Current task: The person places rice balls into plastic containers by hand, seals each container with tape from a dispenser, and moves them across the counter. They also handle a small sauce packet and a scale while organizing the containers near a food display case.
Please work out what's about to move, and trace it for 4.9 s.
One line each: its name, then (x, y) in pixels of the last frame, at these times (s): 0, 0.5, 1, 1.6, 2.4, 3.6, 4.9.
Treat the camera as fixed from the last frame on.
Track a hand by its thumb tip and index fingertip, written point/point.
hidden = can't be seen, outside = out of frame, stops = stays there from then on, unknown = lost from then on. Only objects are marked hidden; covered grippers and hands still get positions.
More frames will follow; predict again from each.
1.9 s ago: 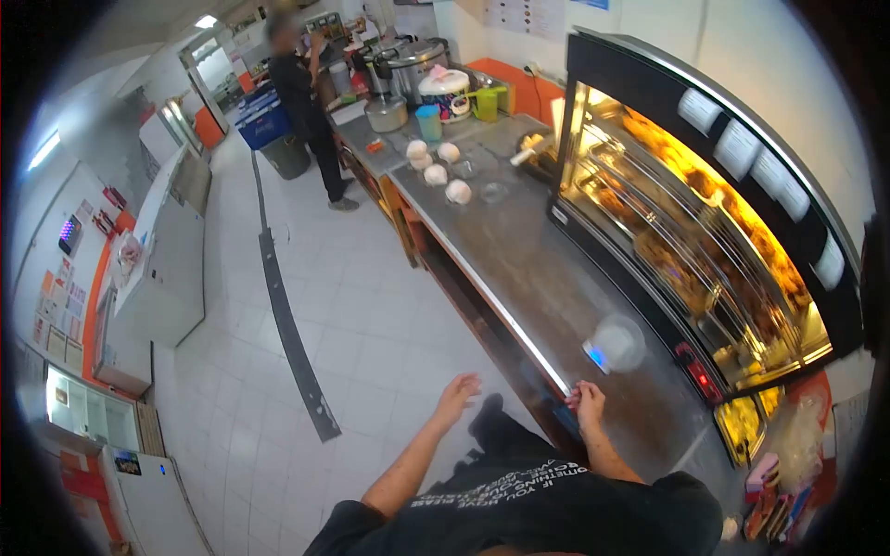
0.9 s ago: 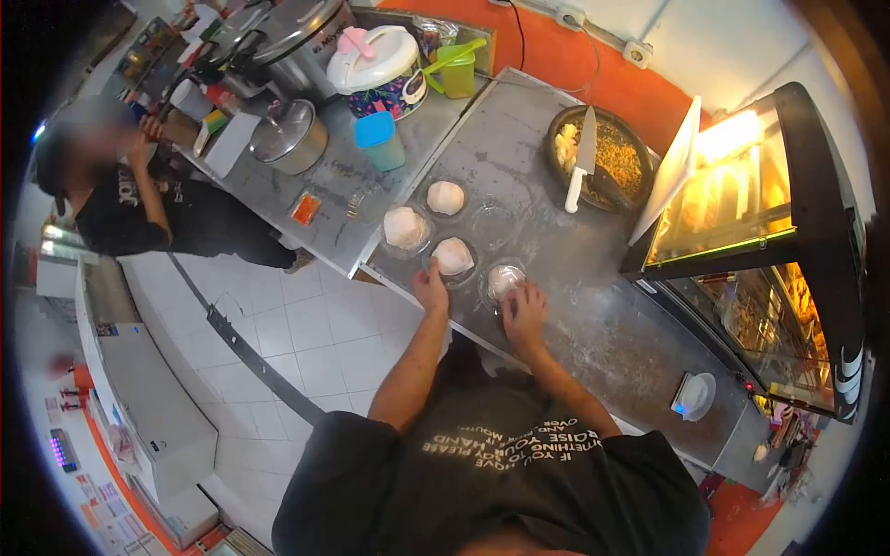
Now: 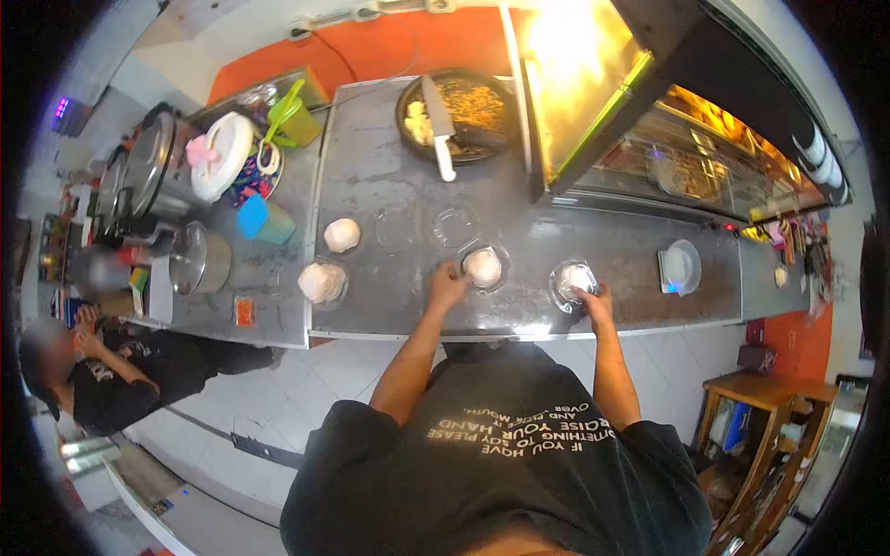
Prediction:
clear plastic container with rice ball: (573, 284) (584, 279) (580, 271) (634, 304) (765, 324) (759, 282) (759, 280)
clear plastic container with rice ball: (483, 267) (528, 271) (532, 275) (605, 301) (744, 292) (753, 265) (753, 265)
left hand: (467, 277)/(458, 263) (489, 232)/(490, 229) (539, 277)/(514, 269) (611, 295)/(609, 279) (753, 292)/(748, 279) (768, 296)/(765, 297) (767, 292)/(766, 294)
right hand: (575, 291)/(598, 280) (591, 290)/(604, 280) (585, 279)/(604, 264) (659, 318)/(653, 299) (776, 328)/(773, 320) (790, 250)/(787, 248) (782, 284)/(781, 280)

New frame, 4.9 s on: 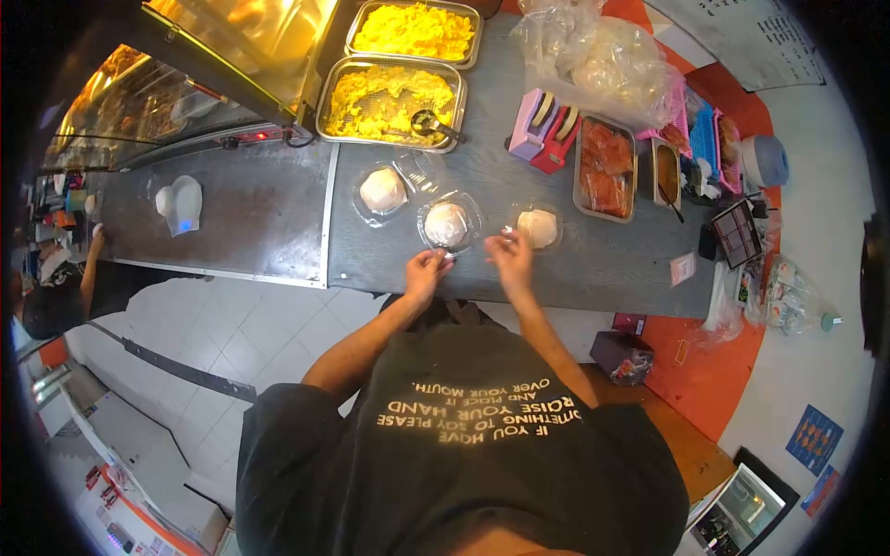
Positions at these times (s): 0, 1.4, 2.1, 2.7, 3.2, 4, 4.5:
clear plastic container with rice ball: (446, 224) (441, 223) (441, 228) (437, 241) (440, 238) stops
left hand: (439, 250)/(444, 254) (442, 255)/(443, 254) (441, 262)/(444, 262) (429, 271)/(430, 272) (426, 264)/(429, 266) stops
right hand: (495, 241)/(503, 232) (467, 260)/(467, 270) (464, 268)/(459, 265) (465, 261)/(461, 263) (463, 256)/(463, 263) (533, 219)/(529, 216) (563, 147)/(555, 150)

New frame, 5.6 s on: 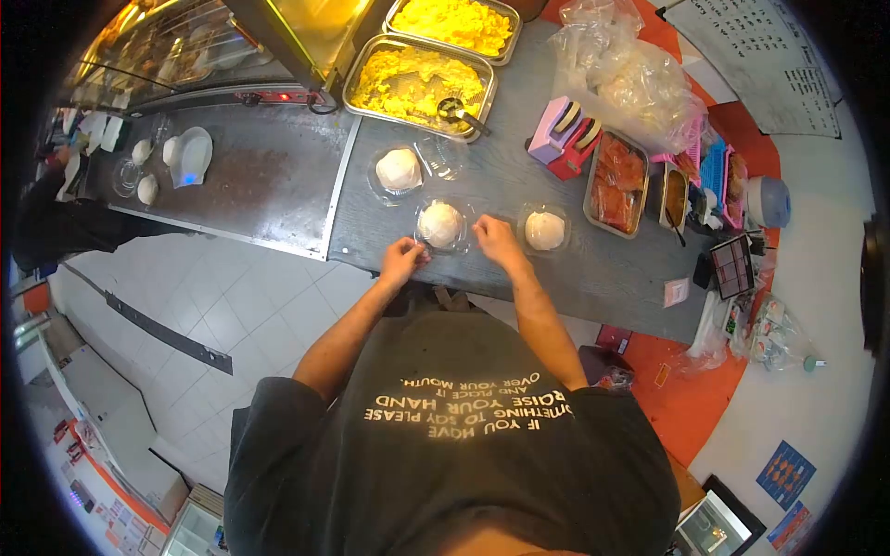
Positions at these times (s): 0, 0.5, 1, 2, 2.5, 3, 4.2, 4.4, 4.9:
clear plastic container with rice ball: (441, 224) (440, 222) (441, 224) (455, 220) (461, 210) (458, 209) (567, 271) stops
clear plastic container with rice ball: (398, 170) (398, 170) (398, 170) (398, 170) (398, 170) (398, 170) (398, 170) (393, 169) (401, 190)
left hand: (421, 244)/(421, 249) (422, 245)/(422, 249) (413, 226)/(415, 222) (444, 242)/(449, 244) (458, 238)/(463, 237) (456, 237)/(457, 235) (502, 164)/(494, 132) (442, 167)/(423, 130) (403, 194)/(381, 192)
right hand: (475, 226)/(480, 229) (477, 225)/(487, 222) (476, 223)/(478, 225) (579, 161)/(575, 163) (495, 235)/(492, 242) (469, 236)/(472, 249) (530, 319)/(529, 316) (552, 312)/(550, 308) (494, 269)/(492, 263)

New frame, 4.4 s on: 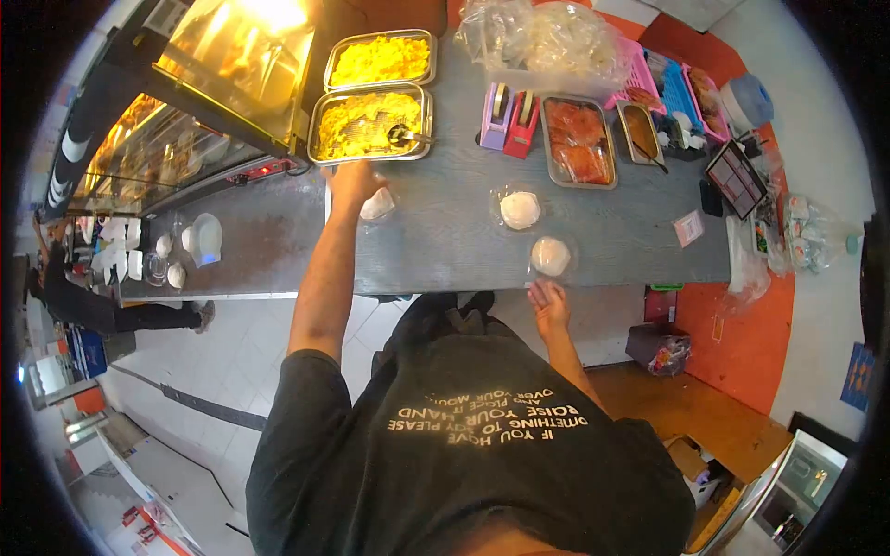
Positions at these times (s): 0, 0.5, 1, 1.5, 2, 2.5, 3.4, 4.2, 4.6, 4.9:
clear plastic container with rice ball: (375, 204) (395, 223) (416, 238) (413, 233) (408, 232) (410, 222) (410, 220) (388, 248) (387, 243) (392, 242)
left hand: (393, 181)/(370, 158) (379, 219)/(363, 224) (369, 242)/(371, 239) (387, 245)/(391, 248) (392, 241)/(396, 245) (394, 233)/(399, 232) (392, 237)/(395, 237) (357, 244)/(350, 250) (379, 241)/(366, 219) (392, 245)/(373, 217)
right hand: (552, 284)/(551, 282) (472, 256)/(472, 254) (416, 240)/(416, 245) (429, 227)/(437, 230) (522, 133)/(520, 136) (444, 198)/(446, 208) (412, 234)/(405, 241) (518, 128)/(518, 135) (522, 145)/(528, 151) (485, 156)/(488, 162)

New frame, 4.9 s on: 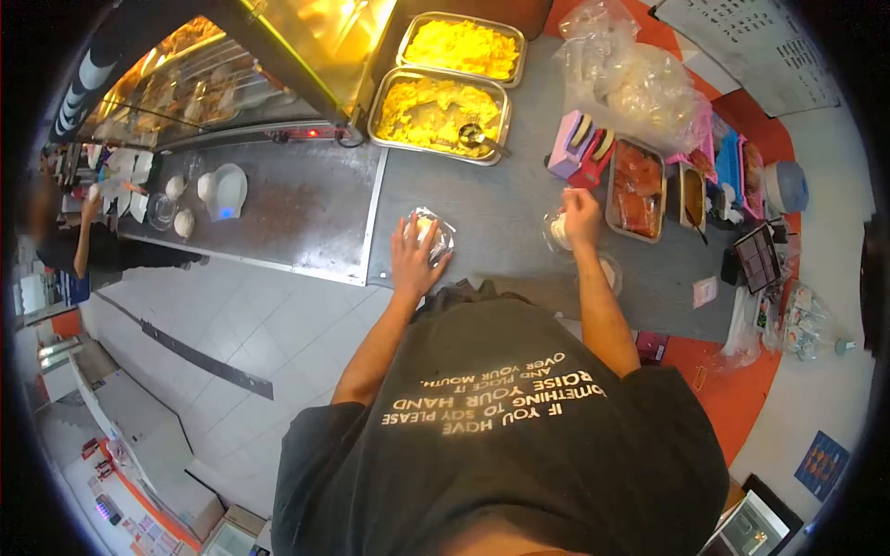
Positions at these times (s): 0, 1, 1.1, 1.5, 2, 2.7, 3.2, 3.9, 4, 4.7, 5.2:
clear plastic container with rice ball: (427, 235) (425, 235) (423, 235) (428, 235) (448, 238) (447, 232) (449, 235) (446, 235) (447, 237) (448, 237) (462, 241)
left hand: (449, 255)/(437, 222) (440, 267)/(437, 223) (438, 264)/(436, 223) (447, 250)/(409, 220) (473, 261)/(461, 213) (463, 251)/(444, 213) (458, 258)/(451, 215) (454, 260)/(447, 217) (453, 259)/(446, 216) (451, 258)/(445, 216) (452, 252)/(437, 236)
right hand: (564, 191)/(562, 195) (453, 260)/(455, 263) (446, 256)/(448, 262) (460, 265)/(466, 272) (593, 167)/(589, 170) (588, 186)/(592, 191) (486, 219)/(489, 225) (471, 218)/(473, 216) (467, 222)/(472, 220) (467, 222)/(466, 226) (481, 238)/(483, 240)

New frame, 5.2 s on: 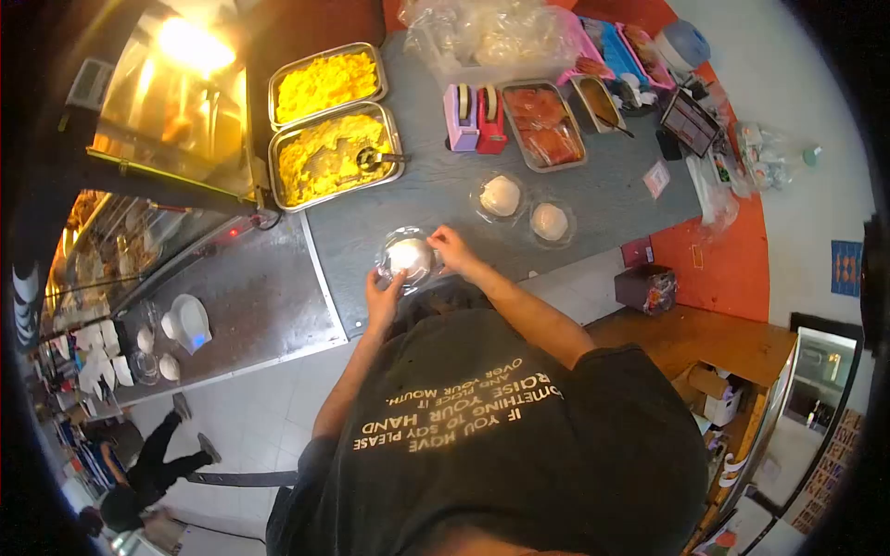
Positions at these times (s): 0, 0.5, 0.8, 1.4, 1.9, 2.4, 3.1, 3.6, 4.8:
clear plastic container with rice ball: (407, 257) (584, 215) (606, 196) stops
clear plastic container with rice ball: (170, 367) (170, 367) (170, 367) (170, 367) (170, 367) (170, 367) (166, 375) (160, 400) (355, 280)
left hand: (403, 272)/(384, 265) (567, 227)/(555, 208) (542, 221)/(533, 209) (375, 349)/(372, 340) (263, 441)/(265, 432) (165, 412)/(168, 412) (171, 380)/(167, 373) (163, 406)/(158, 391) (178, 364)/(181, 358)
right hand: (423, 246)/(425, 246) (595, 215)/(601, 204) (622, 199)/(623, 195) (467, 204)/(467, 190) (254, 401)/(251, 382) (166, 382)/(176, 373) (162, 366)/(175, 350) (169, 394)/(173, 375) (288, 245)/(296, 237)

